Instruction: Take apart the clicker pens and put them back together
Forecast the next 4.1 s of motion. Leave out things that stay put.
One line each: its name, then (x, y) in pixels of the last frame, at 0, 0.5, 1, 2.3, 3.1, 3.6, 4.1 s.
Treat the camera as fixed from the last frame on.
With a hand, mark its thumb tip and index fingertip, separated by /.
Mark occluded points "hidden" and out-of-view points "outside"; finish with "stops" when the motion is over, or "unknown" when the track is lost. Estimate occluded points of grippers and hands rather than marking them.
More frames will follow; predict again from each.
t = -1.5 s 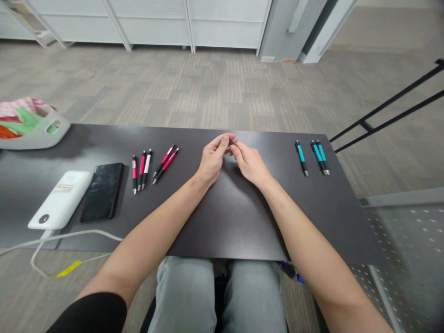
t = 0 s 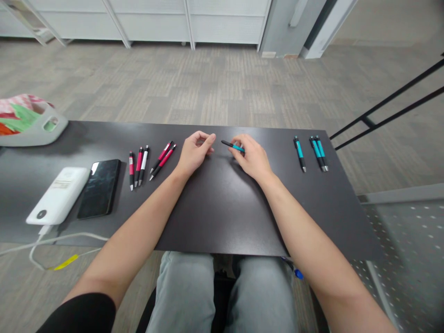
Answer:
teal clicker pen barrel: (238, 148) (240, 145) (222, 154) (225, 150) (227, 152) stops
black pen grip section: (227, 143) (226, 140) (215, 140) (213, 140) (214, 141) (212, 140) (211, 139)
left hand: (221, 131)/(211, 143) (213, 156)/(211, 151) (219, 138)/(226, 136) (223, 137)/(213, 143) (218, 140)/(213, 143) (213, 134)/(210, 140) (210, 133)/(209, 136)
right hand: (228, 148)/(228, 148) (230, 143)/(230, 149) (212, 144)/(219, 162) (211, 151)/(222, 150) (212, 152)/(222, 150) (213, 151)/(220, 152) (215, 149)/(218, 150)

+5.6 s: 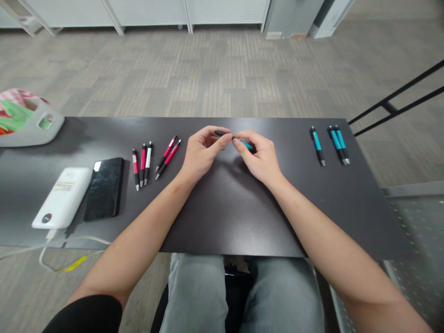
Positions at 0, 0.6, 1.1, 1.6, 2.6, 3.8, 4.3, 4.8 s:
black pen grip section: (221, 134) (215, 125) (216, 130) (224, 150) hidden (221, 151) stops
white ink refill: hidden (235, 134) (236, 133) (237, 134) (233, 142) (246, 133) (242, 137) (239, 141)
left hand: (239, 136)/(230, 134) (223, 122)/(210, 127) (223, 133)/(215, 123) (229, 145)/(228, 141) (235, 145)/(232, 143) (229, 144)/(224, 138) (224, 138)/(219, 138) (231, 157)/(234, 144)
right hand: (227, 143)/(229, 145) (234, 137)/(233, 142) (236, 136)/(234, 141) (235, 138)/(234, 141) (228, 147)/(231, 149) (233, 143)/(235, 143) (237, 142)/(234, 143) (233, 149)/(235, 149)

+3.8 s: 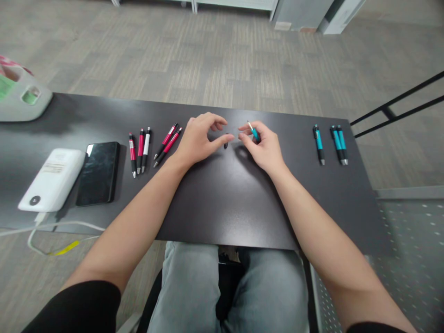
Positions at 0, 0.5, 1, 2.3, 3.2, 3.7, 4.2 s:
teal clicker pen barrel: (255, 134) (252, 135) (250, 138) (243, 139) (248, 139) (243, 144) (251, 130)
white ink refill: (250, 126) (245, 129) (241, 134) (237, 136) (229, 141) stops
left hand: (232, 135)/(226, 130) (226, 129)/(221, 130) (231, 150)/(236, 137) (233, 135)/(233, 137) (237, 146)/(233, 144) (225, 154)/(224, 132) (221, 140)/(221, 140)
right hand: (235, 135)/(237, 135) (239, 134)/(236, 135) (235, 142)/(237, 141) (231, 142)/(228, 139) (236, 140)/(232, 144) (231, 146)/(225, 140) (239, 136)/(233, 130)

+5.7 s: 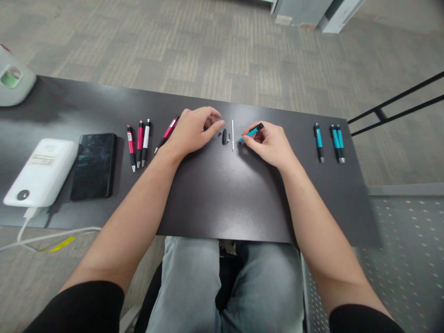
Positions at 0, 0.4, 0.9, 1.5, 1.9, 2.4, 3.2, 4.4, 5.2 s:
teal clicker pen barrel: (253, 132) (258, 129) (264, 125) (250, 136) (250, 139) (249, 140) (267, 121) (245, 131) (255, 123)
small white clicker piece: (229, 139) (229, 139) (232, 142) (240, 136) (239, 139) (239, 139) (234, 139) (240, 120) hidden
left hand: (224, 124)/(224, 124) (229, 150)/(230, 142) (233, 148)/(231, 145) (241, 139)/(239, 133) (224, 122)/(223, 124) (233, 132)/(235, 128) (237, 145)/(237, 139) (254, 121)/(234, 119) (235, 137)/(230, 140)
right hand: (238, 138)/(242, 139) (241, 132)/(247, 134) (250, 123)/(257, 124) (250, 139)/(246, 139) (254, 136)/(246, 134) (247, 155)/(240, 133) (269, 113)/(258, 123) (235, 144)/(241, 142) (244, 132)/(241, 130)

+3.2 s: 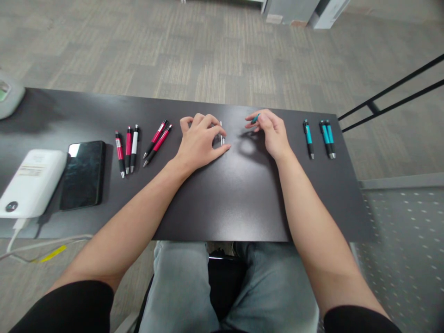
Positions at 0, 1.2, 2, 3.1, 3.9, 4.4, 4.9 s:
teal clicker pen barrel: (255, 120) (233, 131) (242, 123) (246, 119) (243, 125) (236, 131) (241, 122)
white ink refill: (221, 134) (221, 134) (222, 134) (223, 106) (219, 119) (218, 125) (236, 113)
small white clicker piece: (224, 140) (225, 121) hidden hidden hidden hidden hidden
left hand: (227, 145)/(227, 140) (238, 121)/(220, 120) (224, 138)/(219, 141) (208, 112)/(204, 115) (208, 116)/(207, 120) (224, 124)/(219, 120) (225, 140)/(223, 129)
right hand: (254, 113)/(247, 122) (222, 144)/(230, 143) (231, 132)/(229, 130) (234, 124)/(235, 122) (237, 128)/(230, 119) (228, 136)/(229, 134) (231, 129)/(235, 127)

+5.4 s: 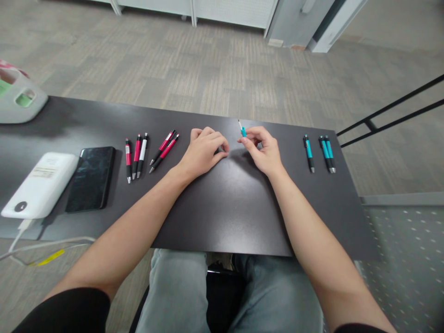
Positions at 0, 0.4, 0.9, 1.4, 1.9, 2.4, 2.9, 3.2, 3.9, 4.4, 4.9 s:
teal clicker pen barrel: (244, 133) (240, 139) (237, 142) (236, 143) (238, 139) (241, 137) (239, 139) (239, 141) (241, 141) stops
black pen grip section: (216, 148) (216, 148) (216, 148) (216, 148) (216, 148) (217, 122) (216, 127) (222, 134) (225, 138) stops
white ink refill: (241, 125) (233, 131) (228, 135) (229, 136) (233, 131) (233, 128) (229, 132) hidden hidden hidden hidden
small metal pen spring: (221, 132) (220, 125) (222, 129) (226, 135) (231, 129) (230, 126) hidden hidden hidden hidden hidden
left hand: (226, 154)/(228, 156) (223, 124)/(213, 124) (233, 127)/(216, 127) (234, 141)/(227, 130) (221, 158)/(220, 146) (223, 127)/(213, 125) (220, 120)/(213, 126) (225, 131)/(220, 132) (229, 136)/(222, 139) stops
right hand: (235, 141)/(240, 137) (233, 144)/(236, 142) (232, 147)/(234, 146) (228, 150)/(233, 146) (230, 148)/(236, 144) (237, 141)/(238, 140) (235, 143)/(235, 142) (232, 144)/(234, 144) (232, 144)/(239, 146) (233, 143)/(238, 151) (230, 147)/(237, 149)

